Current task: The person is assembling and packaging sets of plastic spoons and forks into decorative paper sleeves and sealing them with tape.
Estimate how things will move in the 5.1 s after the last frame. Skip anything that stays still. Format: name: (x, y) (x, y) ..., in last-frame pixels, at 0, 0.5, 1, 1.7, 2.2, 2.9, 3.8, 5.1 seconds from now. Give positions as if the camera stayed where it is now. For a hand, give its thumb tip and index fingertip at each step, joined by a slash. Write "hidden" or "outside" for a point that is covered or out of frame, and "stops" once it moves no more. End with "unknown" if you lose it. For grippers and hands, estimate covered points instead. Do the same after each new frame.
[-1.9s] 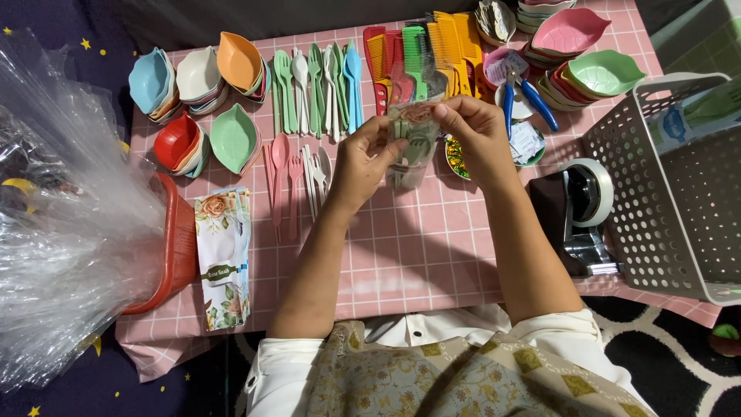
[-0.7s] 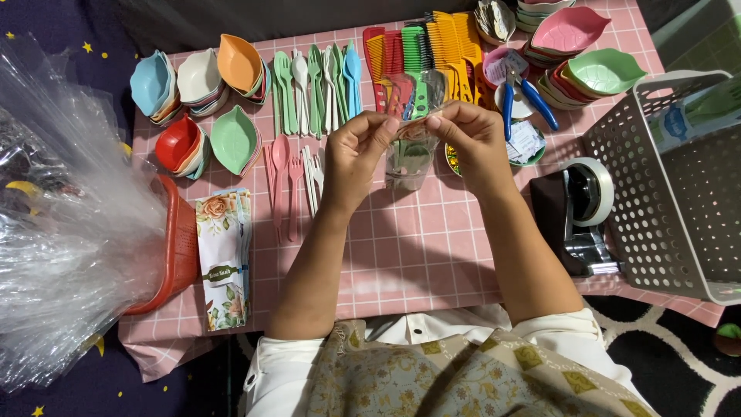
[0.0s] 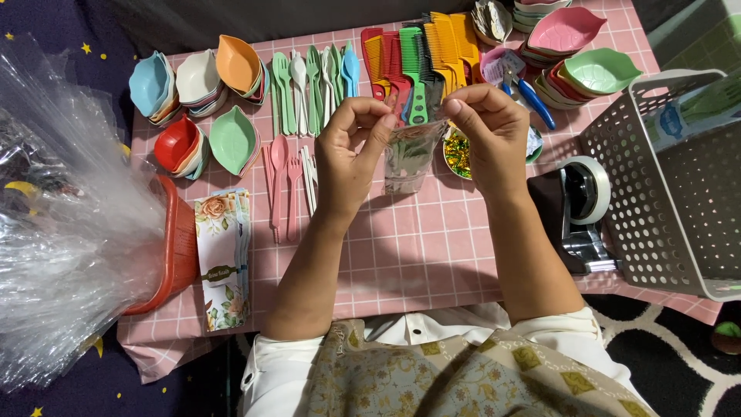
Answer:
green cutlery set in floral sleeve and clear bag: (411, 153) (409, 155) (410, 156) (410, 153) (371, 149) (378, 133) (419, 209) (418, 219)
left hand: (390, 114)/(389, 110) (397, 136)/(405, 122) (400, 136)/(399, 126) (389, 117)/(398, 111) (320, 103)/(323, 104) (336, 104)/(339, 98) (414, 243)/(409, 234) (417, 260)/(416, 256)
right hand: (446, 103)/(446, 101) (433, 130)/(432, 107) (432, 126)/(434, 123) (439, 116)/(429, 111) (420, 213)/(412, 205) (442, 206)/(445, 183) (623, 258)/(613, 254) (610, 255)/(608, 257)

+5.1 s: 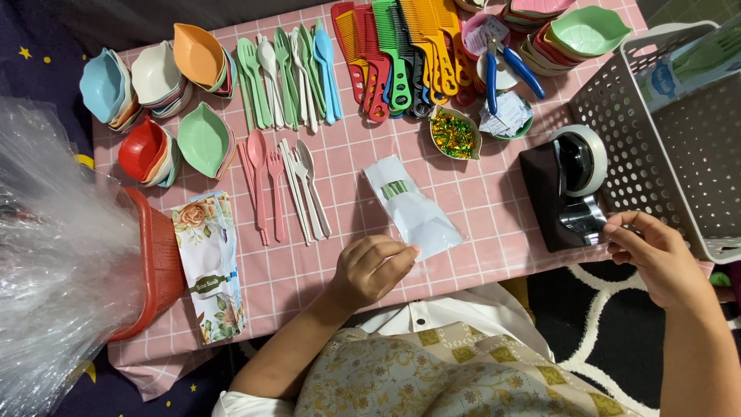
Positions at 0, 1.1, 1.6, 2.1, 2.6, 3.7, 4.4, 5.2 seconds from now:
piece of clear tape: hidden hidden (579, 269) (456, 219) (413, 238) (417, 223) (414, 236) (413, 229)
right hand: (608, 226)/(606, 227) (609, 248)/(600, 247) (595, 259)/(581, 256) (545, 192)/(458, 218) (477, 201)/(417, 245) (474, 196)/(419, 223) (479, 201)/(422, 243) (465, 213)/(422, 227)

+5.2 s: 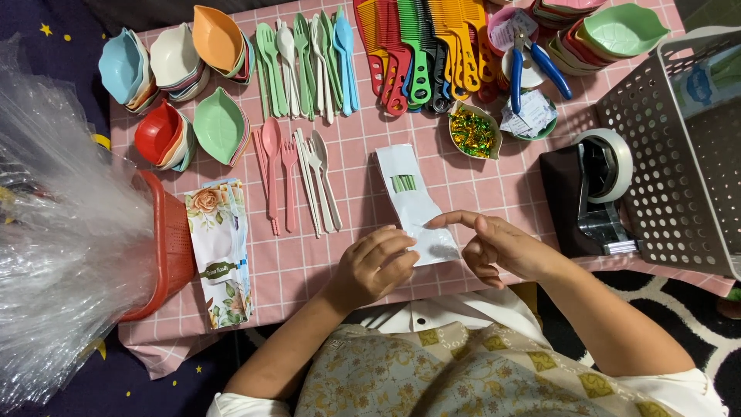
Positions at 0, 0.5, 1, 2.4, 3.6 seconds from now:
green cutlery set in floral sleeve and clear bag: (415, 205) (413, 206) (405, 185) (412, 129) (448, 158)
left hand: (415, 260)/(417, 255) (415, 261)/(414, 256) (382, 204)/(383, 199) (402, 197)/(396, 174) (417, 207)/(409, 186)
right hand: (481, 217)/(435, 227) (469, 236)/(433, 228) (453, 209)/(461, 164) (426, 181)/(427, 177) (458, 148)/(481, 102)

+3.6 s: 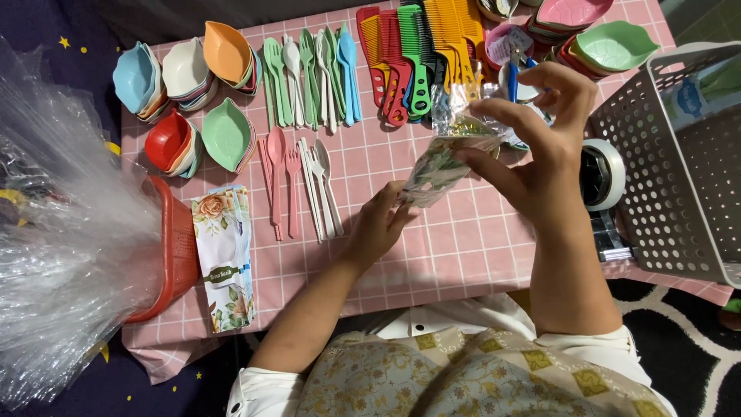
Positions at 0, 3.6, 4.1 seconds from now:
green cutlery set in floral sleeve and clear bag: (446, 162) (689, 89) (689, 89)
left hand: (416, 211)/(409, 190) (344, 176)/(347, 161) (174, 240)/(174, 231)

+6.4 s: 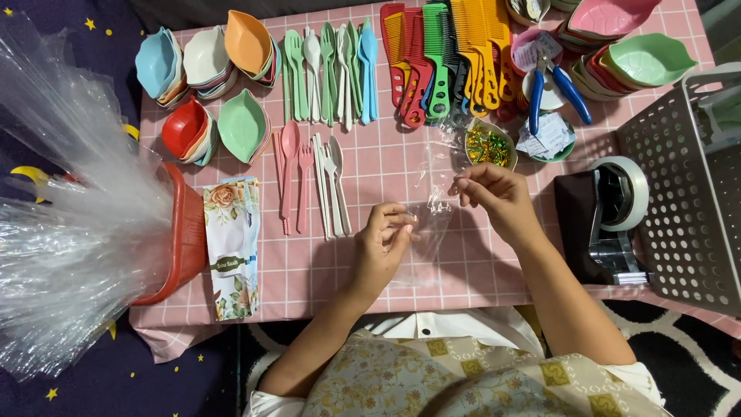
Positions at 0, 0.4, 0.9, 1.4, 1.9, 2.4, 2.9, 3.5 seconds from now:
floral paper sleeve: (232, 251) (232, 251) (231, 245) (395, 158) (420, 159) (422, 182) (412, 121) (417, 146)
empty clear plastic bag: (431, 203) (419, 212) (411, 241) stops
left hand: (407, 227)/(401, 207) (257, 223)/(243, 214) (249, 252)/(221, 240) (394, 202)/(358, 173) (407, 149)/(407, 157) (413, 165)/(415, 167) (404, 153)/(401, 154) (412, 170)/(414, 168)
right hand: (458, 183)/(455, 178) (445, 189)/(441, 179) (442, 192)/(441, 170) (420, 180)/(414, 171) (436, 149)/(435, 157) (433, 161)/(436, 174) (418, 167)/(423, 172) (426, 179)/(435, 191)

